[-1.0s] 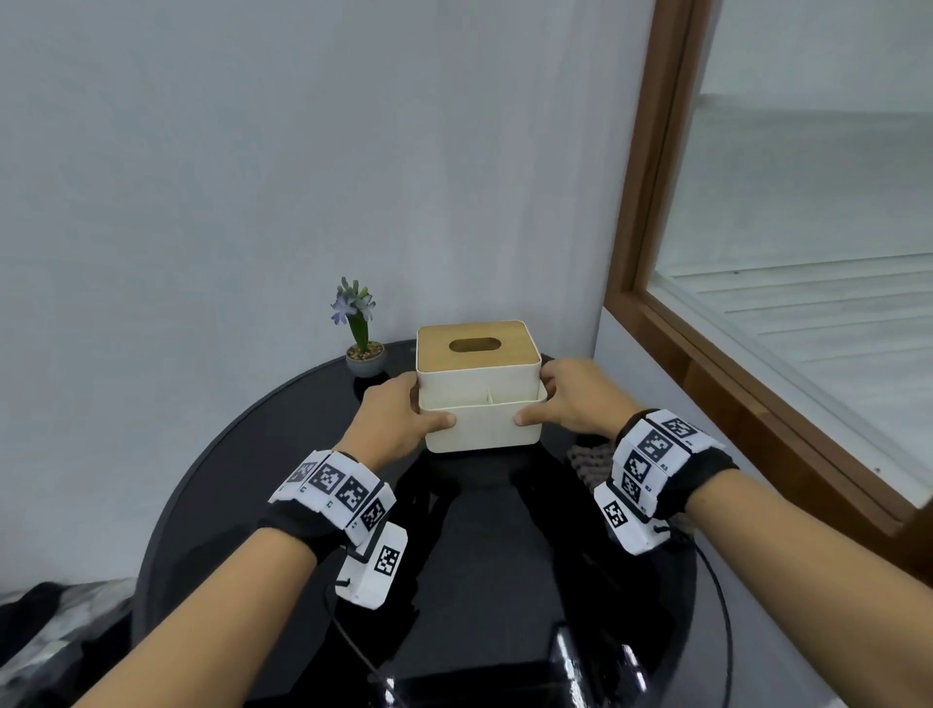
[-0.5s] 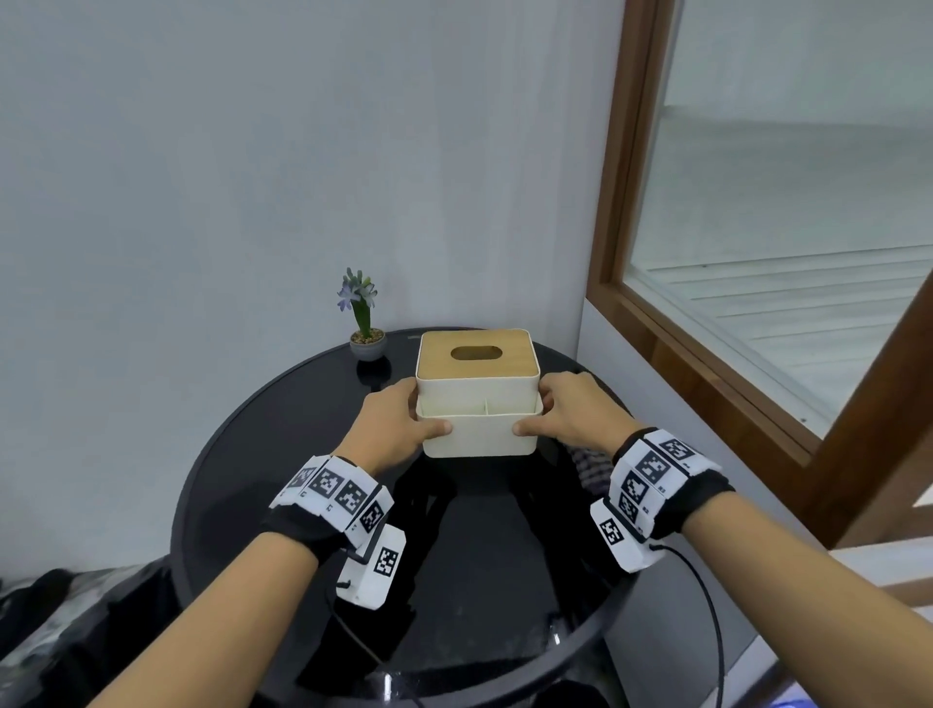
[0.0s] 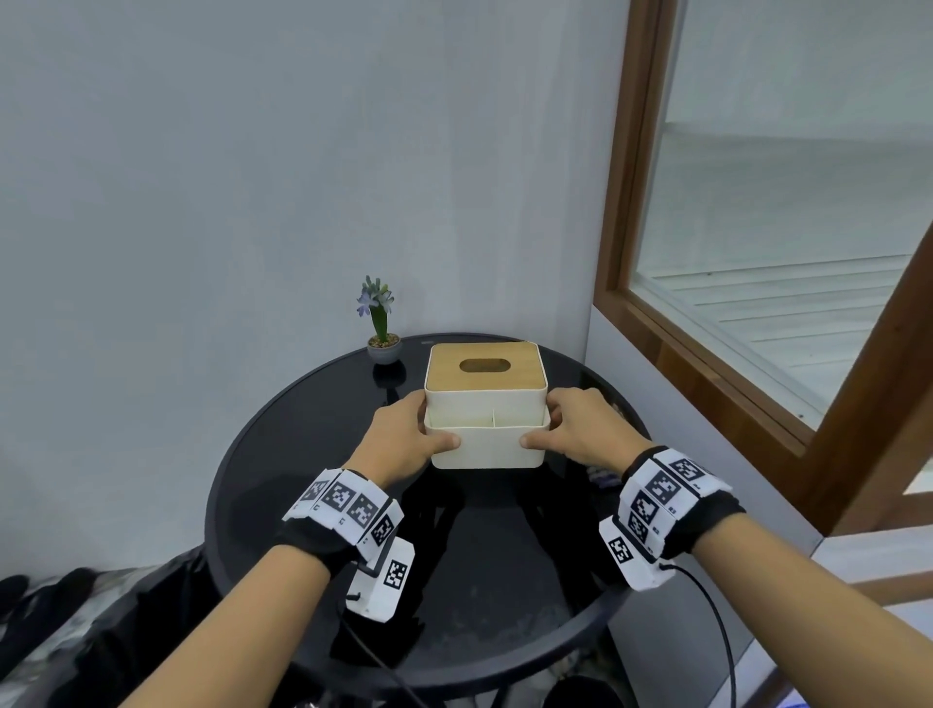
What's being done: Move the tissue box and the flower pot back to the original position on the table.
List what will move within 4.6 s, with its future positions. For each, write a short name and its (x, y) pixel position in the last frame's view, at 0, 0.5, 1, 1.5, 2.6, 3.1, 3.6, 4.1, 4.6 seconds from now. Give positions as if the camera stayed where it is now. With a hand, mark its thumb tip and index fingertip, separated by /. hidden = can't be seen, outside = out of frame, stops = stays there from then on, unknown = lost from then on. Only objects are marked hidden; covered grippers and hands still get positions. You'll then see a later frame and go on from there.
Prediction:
left hand: (457, 438)/(441, 400) (457, 442)/(435, 400) (458, 443)/(434, 402) (457, 435)/(433, 401) (395, 403)/(362, 373) (395, 363)/(368, 354) (399, 354)/(374, 348) stops
right hand: (523, 440)/(536, 409) (527, 445)/(542, 408) (519, 445)/(536, 398) (522, 432)/(528, 388) (448, 379)/(467, 331) (420, 376)/(439, 343) stops

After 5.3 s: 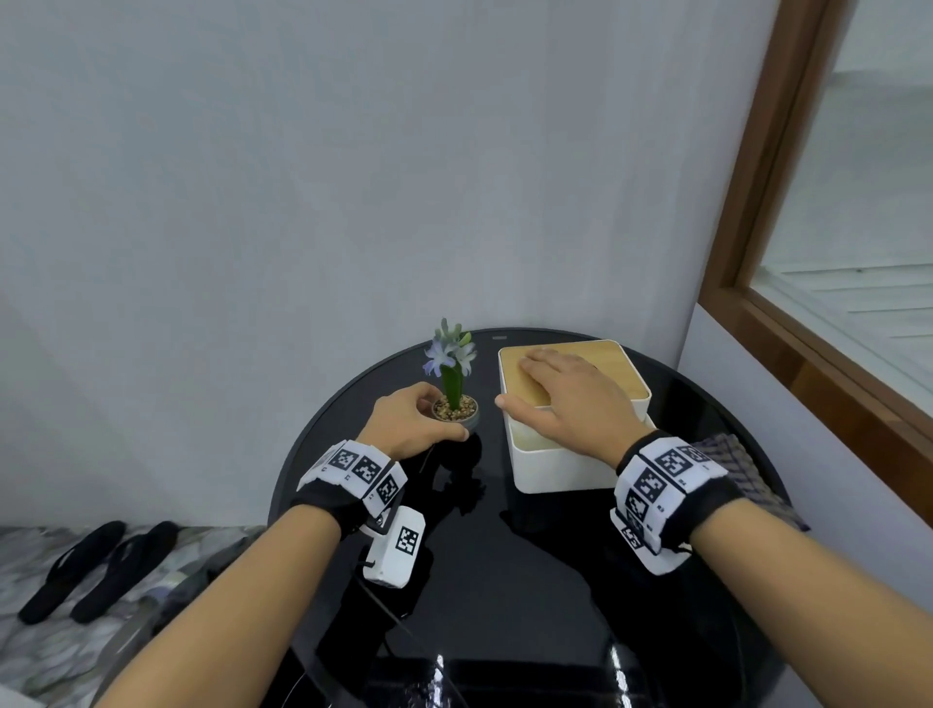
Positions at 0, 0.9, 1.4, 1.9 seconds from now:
left hand: (467, 431)/(445, 401) (472, 443)/(448, 410) stops
right hand: (504, 399)/(524, 367) (501, 402)/(520, 365) (502, 402)/(522, 364) (522, 408)/(545, 366)

